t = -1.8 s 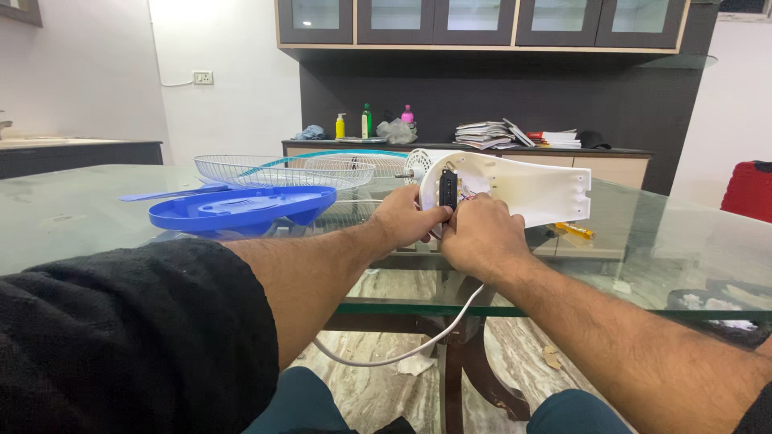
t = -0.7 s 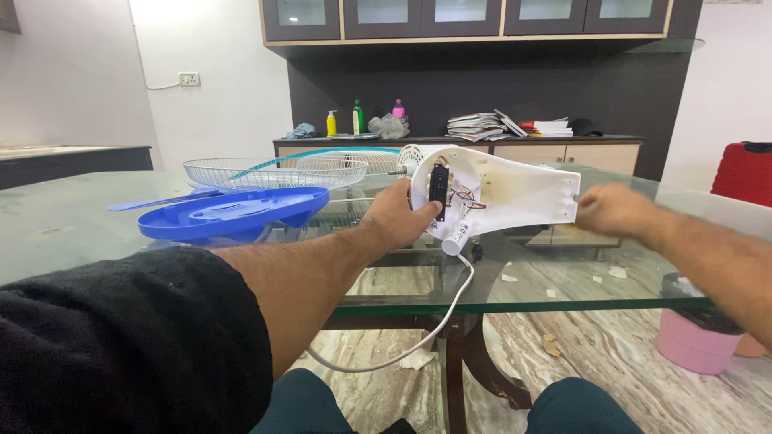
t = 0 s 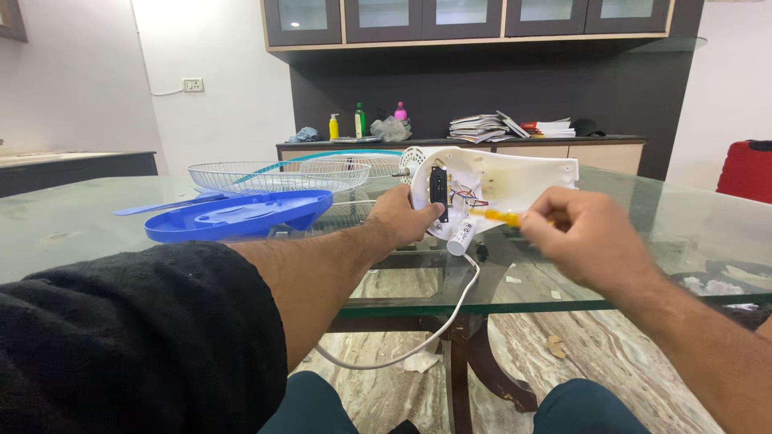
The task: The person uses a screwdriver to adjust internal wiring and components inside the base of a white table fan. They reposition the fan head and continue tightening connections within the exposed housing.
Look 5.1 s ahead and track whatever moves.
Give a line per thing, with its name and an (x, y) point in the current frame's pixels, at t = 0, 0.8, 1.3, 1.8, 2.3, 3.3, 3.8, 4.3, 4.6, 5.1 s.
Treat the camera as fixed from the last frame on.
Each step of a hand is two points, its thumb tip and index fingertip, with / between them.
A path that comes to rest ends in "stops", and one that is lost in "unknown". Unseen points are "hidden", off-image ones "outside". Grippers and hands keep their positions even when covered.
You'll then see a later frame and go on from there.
yellow screwdriver: (504, 218) (491, 235) (494, 233) (487, 236) (485, 237) (473, 246) (467, 244) (472, 247) stops
right hand: (525, 222)/(529, 233) (493, 244)/(509, 242) (495, 242)/(517, 247) (485, 242)/(509, 247) (482, 244)/(504, 247) (477, 251)/(499, 268) (483, 233)/(497, 232) (474, 256)/(484, 249) (471, 255)/(484, 242) (464, 251)/(478, 242)

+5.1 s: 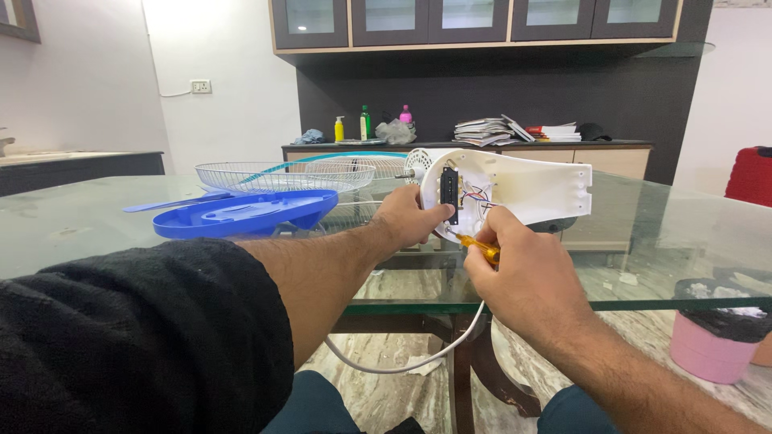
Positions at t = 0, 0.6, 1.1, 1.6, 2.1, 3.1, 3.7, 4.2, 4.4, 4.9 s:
white fan base housing: (498, 192) (500, 192) (498, 192) (499, 192) (498, 191) (501, 191) (507, 190) (511, 185) (500, 164) (510, 176)
yellow screwdriver: (479, 246) (479, 246) (479, 246) (478, 245) (470, 241) (492, 236) (534, 192) (519, 219) (524, 209) (514, 217)
left hand: (450, 212)/(434, 218) (452, 212)/(432, 214) (452, 211)/(434, 214) (451, 213)/(433, 217) (451, 211)/(434, 215) (454, 211)/(434, 212) (479, 206)/(452, 190) (467, 196)/(448, 206) (455, 186)/(451, 198) (465, 192)/(444, 205)
right hand: (469, 249)/(484, 241) (473, 252)/(488, 253) (471, 251)/(486, 250) (470, 250)/(485, 250) (485, 233)/(495, 239) (502, 251)/(505, 242) (548, 199)/(541, 193) (529, 229)/(531, 225) (525, 221)/(524, 205) (517, 230)/(513, 215)

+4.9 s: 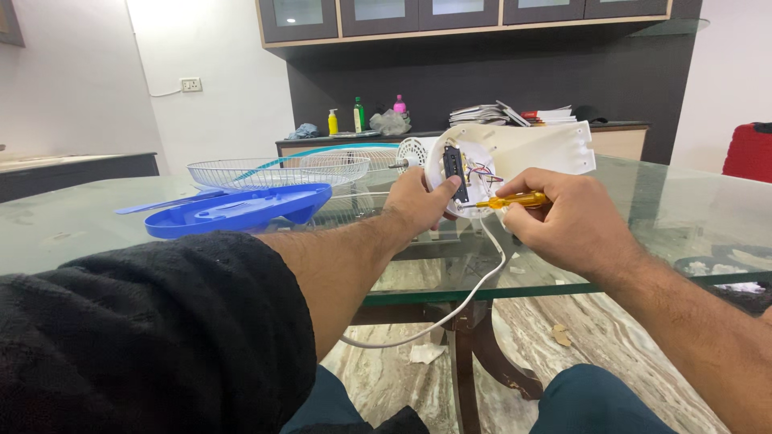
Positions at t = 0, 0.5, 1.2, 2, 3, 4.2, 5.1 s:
white fan base housing: (503, 162) (505, 170) (505, 176) stops
yellow screwdriver: (508, 203) (504, 209) (495, 225) (491, 225) (476, 223) (474, 221) (486, 228)
right hand: (510, 215)/(506, 201) (500, 220)/(504, 212) (497, 235)/(506, 229) (495, 235)/(499, 226) (488, 227)/(494, 241) (485, 234)/(496, 251) (484, 239)/(495, 234)

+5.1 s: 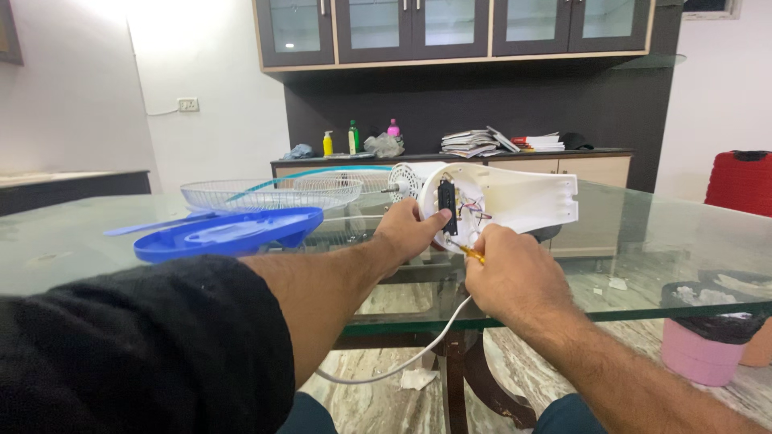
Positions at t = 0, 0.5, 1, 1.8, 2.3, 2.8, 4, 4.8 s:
yellow screwdriver: (473, 254) (462, 247) (471, 253) (469, 249) (469, 251) (470, 251) (458, 246) (458, 246)
right hand: (471, 265)/(483, 261) (467, 257)/(480, 275) (474, 272)/(488, 261) (475, 264)/(482, 261) (476, 265)/(484, 264) (475, 267)/(483, 266) (468, 256)/(475, 277) (465, 256)/(475, 276)

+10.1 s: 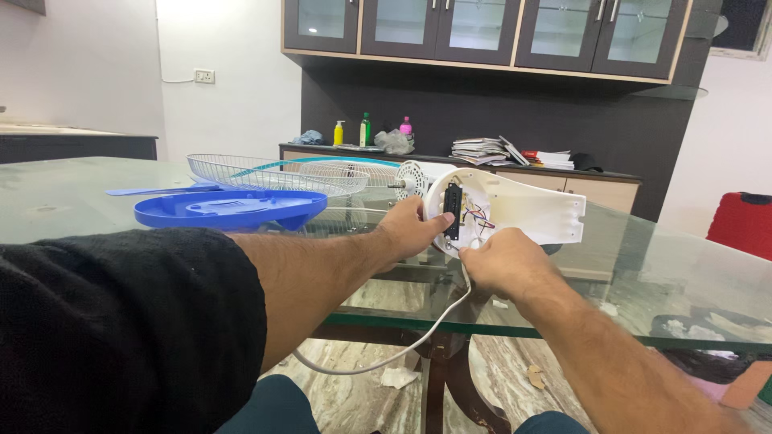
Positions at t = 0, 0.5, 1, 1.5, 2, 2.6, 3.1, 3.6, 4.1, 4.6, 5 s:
white fan base housing: (498, 211) (501, 215) (504, 219) (494, 231) (481, 216) (451, 185) (441, 199) (452, 198) (448, 206) (462, 212) (459, 215)
yellow screwdriver: (456, 248) (574, 136) (526, 190) hidden hidden (478, 149) (473, 169) (485, 198) (486, 199) (506, 207) (500, 210)
white fan motor head: (414, 180) (414, 180) (414, 180) (414, 180) (414, 180) (393, 162) (390, 167) (390, 167) (390, 167) (409, 181) (391, 110)
left hand: (451, 218)/(430, 225) (453, 218)/(437, 216) (453, 215)/(437, 216) (455, 224)/(443, 217) (443, 212)/(422, 189) (416, 242)/(397, 213) (408, 231)/(415, 231) (450, 241)/(430, 225) (394, 183)/(367, 172) (433, 219)/(378, 167) (375, 171)/(372, 100)
right hand: (460, 252)/(476, 271) (565, 149)/(568, 168) (513, 206)/(532, 213) (483, 196)/(502, 221) (458, 180)/(469, 204) (449, 155)/(451, 172) (443, 165)/(453, 177) (466, 188)/(464, 199) (455, 206)/(468, 207) (465, 206)/(475, 199) (462, 210)/(478, 207)

